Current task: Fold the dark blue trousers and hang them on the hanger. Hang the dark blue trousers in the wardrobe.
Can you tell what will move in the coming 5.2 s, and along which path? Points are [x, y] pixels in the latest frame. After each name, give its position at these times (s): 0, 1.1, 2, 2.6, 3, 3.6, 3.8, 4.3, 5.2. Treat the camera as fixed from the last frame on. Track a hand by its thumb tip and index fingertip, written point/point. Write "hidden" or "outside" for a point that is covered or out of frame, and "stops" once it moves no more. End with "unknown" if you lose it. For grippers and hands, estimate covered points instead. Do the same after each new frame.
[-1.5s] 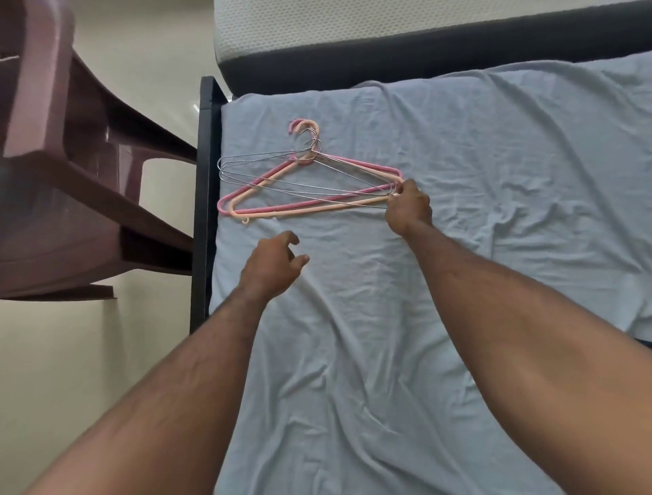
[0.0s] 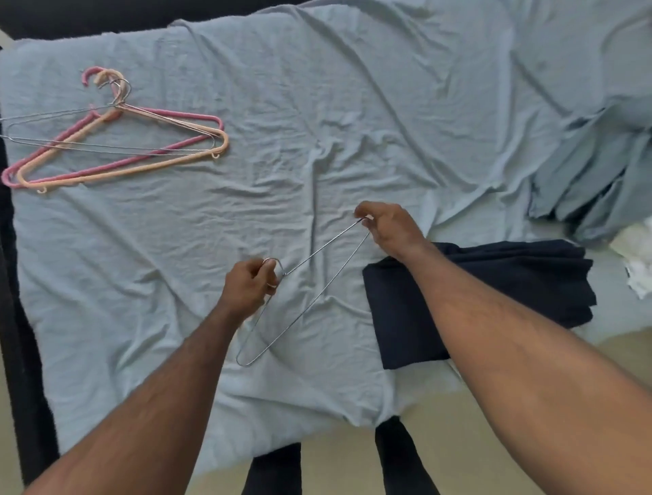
silver wire hanger: [301, 292] [352, 336] [387, 308] [425, 315] [467, 304] [493, 319] [518, 332] outside hidden
dark blue trousers: [489, 286] [473, 309] [473, 317] [448, 314] [442, 316] [467, 326] [492, 346] hidden hidden
left hand: [272, 260]/[273, 279] [332, 323]/[344, 331] [361, 322]/[367, 322] [355, 329]/[346, 332] [348, 333]/[339, 331] [359, 353]/[331, 346] [399, 384]/[386, 384] outside unknown
right hand: [366, 224]/[357, 218] [370, 330]/[375, 298] [391, 318]/[390, 331] [424, 321]/[423, 329] [465, 302]/[460, 311] [491, 315]/[481, 329] [516, 321]/[503, 341] outside unknown

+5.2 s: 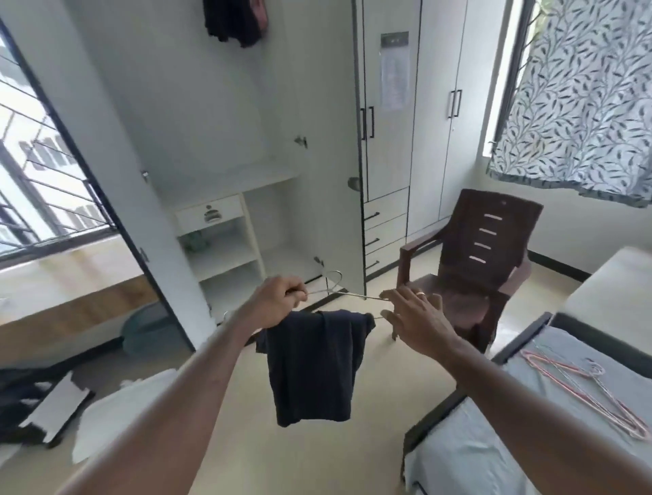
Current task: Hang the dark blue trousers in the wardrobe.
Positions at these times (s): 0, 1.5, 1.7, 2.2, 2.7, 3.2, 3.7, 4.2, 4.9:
silver wire hanger: [332, 299] [192, 25] [193, 5] outside outside outside outside outside hidden
dark blue trousers: [316, 362] [207, 73] [207, 52] [195, 21] [188, 6] [194, 3] [193, 6] [185, 4] [190, 42]
left hand: [300, 297]/[304, 304] [176, 62]/[185, 64] [171, 48]/[181, 53] [163, 8]/[169, 16] outside outside outside [179, 4]/[177, 10] [242, 92]/[240, 97]
right hand: [381, 312]/[380, 295] [218, 14]/[227, 23] outside outside outside outside outside outside [261, 89]/[265, 90]

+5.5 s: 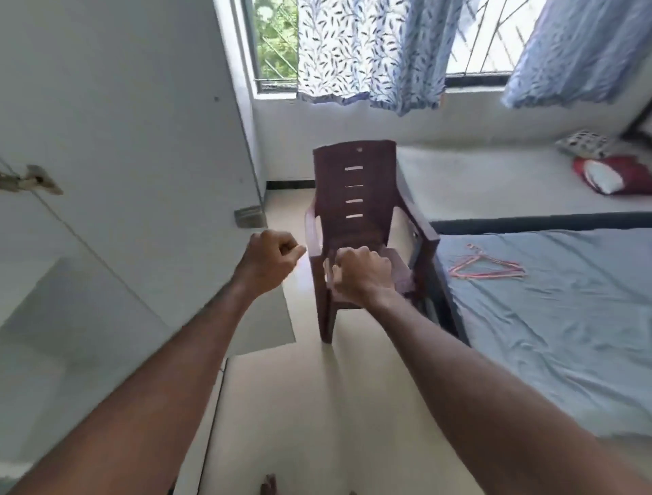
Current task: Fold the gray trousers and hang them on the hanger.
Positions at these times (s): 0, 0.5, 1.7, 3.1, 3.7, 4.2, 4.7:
left hand: [303, 249]/[297, 263] [624, 316]/[606, 320] outside outside outside outside outside
right hand: [339, 268]/[342, 271] outside outside outside outside outside outside

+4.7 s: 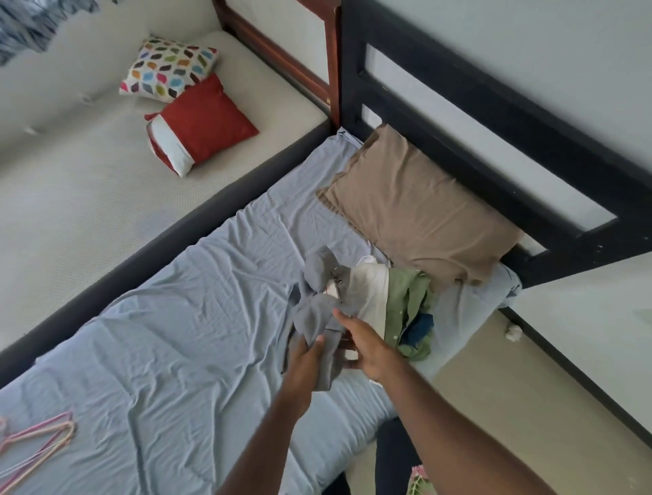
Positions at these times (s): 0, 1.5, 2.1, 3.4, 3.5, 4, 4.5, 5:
gray trousers: [316, 316] outside outside outside outside [186, 471] [189, 462] [190, 472]
right hand: [332, 312]/[325, 326] outside outside outside outside [233, 389]/[226, 399] [242, 419]/[239, 426] [262, 427]/[258, 432]

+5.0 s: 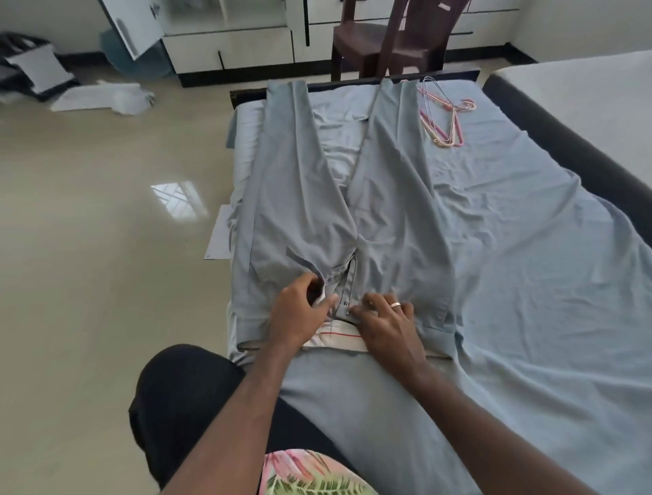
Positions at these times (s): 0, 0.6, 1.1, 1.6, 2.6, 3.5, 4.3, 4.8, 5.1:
left hand: [338, 294]/[320, 285] [351, 306]/[353, 298] [342, 303]/[348, 300] [346, 308]/[349, 309] [348, 310]/[351, 310] [368, 314]/[347, 321] [386, 308]/[392, 308] [385, 312]/[388, 315] [387, 312]/[391, 314]
right hand: [358, 320]/[354, 311] [356, 311]/[355, 316] [359, 313]/[359, 309] [359, 316]/[364, 320] [357, 317]/[361, 318] [391, 328]/[391, 309] [409, 335]/[405, 324] [404, 323]/[399, 317] [398, 321]/[392, 319]

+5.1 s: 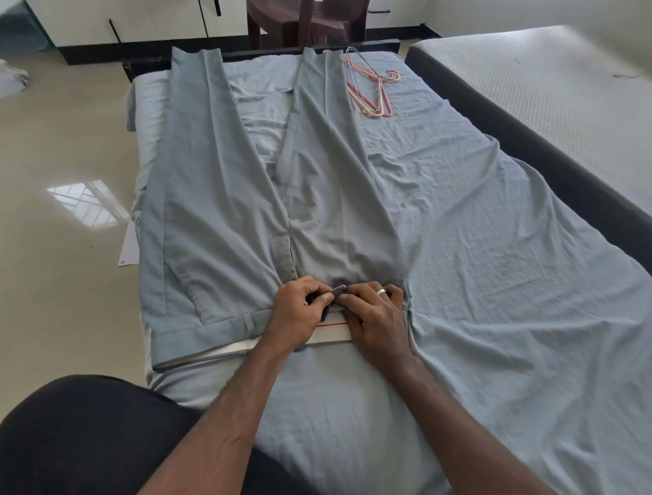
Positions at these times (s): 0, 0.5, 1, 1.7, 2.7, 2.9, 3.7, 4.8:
gray trousers: [282, 219] [280, 220] [281, 219] [283, 219] [287, 233] [287, 241] [288, 280] [279, 262]
left hand: [330, 294]/[335, 295] [331, 298]/[337, 296] [333, 299]/[349, 287] [325, 309]/[344, 289] [162, 357]/[161, 372] [150, 377]/[155, 387] [254, 354]/[227, 368] [276, 299]/[284, 291]
right hand: [343, 302]/[337, 300] [349, 300]/[356, 306] [352, 298]/[358, 306] [358, 304]/[361, 301] [413, 325]/[403, 324] [413, 328]/[408, 329] [360, 346]/[378, 350] [284, 302]/[282, 293]

